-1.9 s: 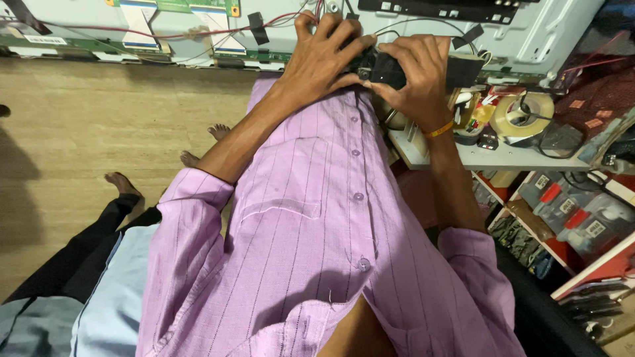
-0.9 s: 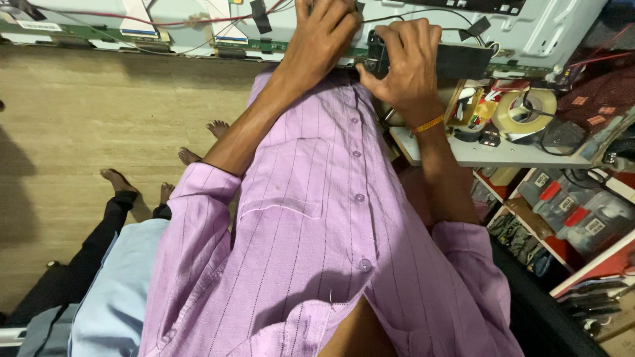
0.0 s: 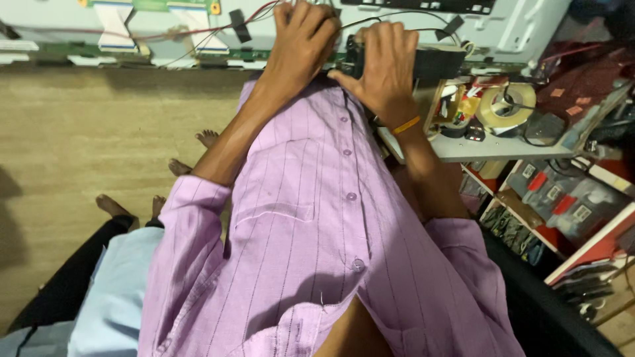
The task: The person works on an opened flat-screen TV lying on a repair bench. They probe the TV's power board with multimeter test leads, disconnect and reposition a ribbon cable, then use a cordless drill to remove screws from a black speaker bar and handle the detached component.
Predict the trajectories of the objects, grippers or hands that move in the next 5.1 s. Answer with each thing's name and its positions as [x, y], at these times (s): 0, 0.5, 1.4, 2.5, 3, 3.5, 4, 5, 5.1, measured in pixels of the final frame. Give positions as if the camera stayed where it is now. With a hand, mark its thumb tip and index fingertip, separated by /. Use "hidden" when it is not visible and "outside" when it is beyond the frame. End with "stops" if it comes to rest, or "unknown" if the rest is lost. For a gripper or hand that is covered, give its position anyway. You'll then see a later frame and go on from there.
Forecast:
left hand: [333, 41]/[339, 25] [357, 99]/[352, 35] [346, 79]/[361, 30] [338, 81]/[334, 67] [343, 61]/[344, 74] [346, 55]/[351, 58] stops
right hand: [326, 77]/[359, 34] [424, 89]/[480, 48] [446, 80]/[466, 43] [449, 76]/[467, 44] [448, 76]/[468, 44] [449, 75]/[469, 44] [451, 77]/[464, 45] [360, 78]/[376, 34] [361, 74]/[375, 34]

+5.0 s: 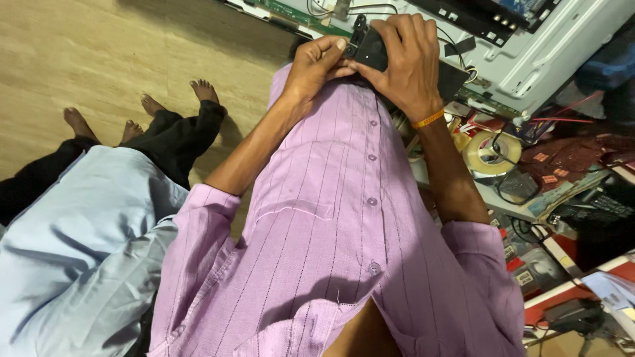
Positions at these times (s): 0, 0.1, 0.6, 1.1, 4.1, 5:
black speaker bar: [409, 61] [409, 62] [410, 61] [412, 65] [427, 36] [399, 98]
left hand: [343, 41]/[353, 46] [344, 40]/[356, 44] [349, 41]/[364, 37] [348, 42]/[361, 37] [357, 57]/[343, 44] [377, 127]/[366, 98]
right hand: [352, 68]/[380, 26] [354, 64]/[379, 26] [366, 63]/[380, 28] [363, 66]/[380, 26] [375, 54]/[401, 8] [451, 92]/[443, 88]

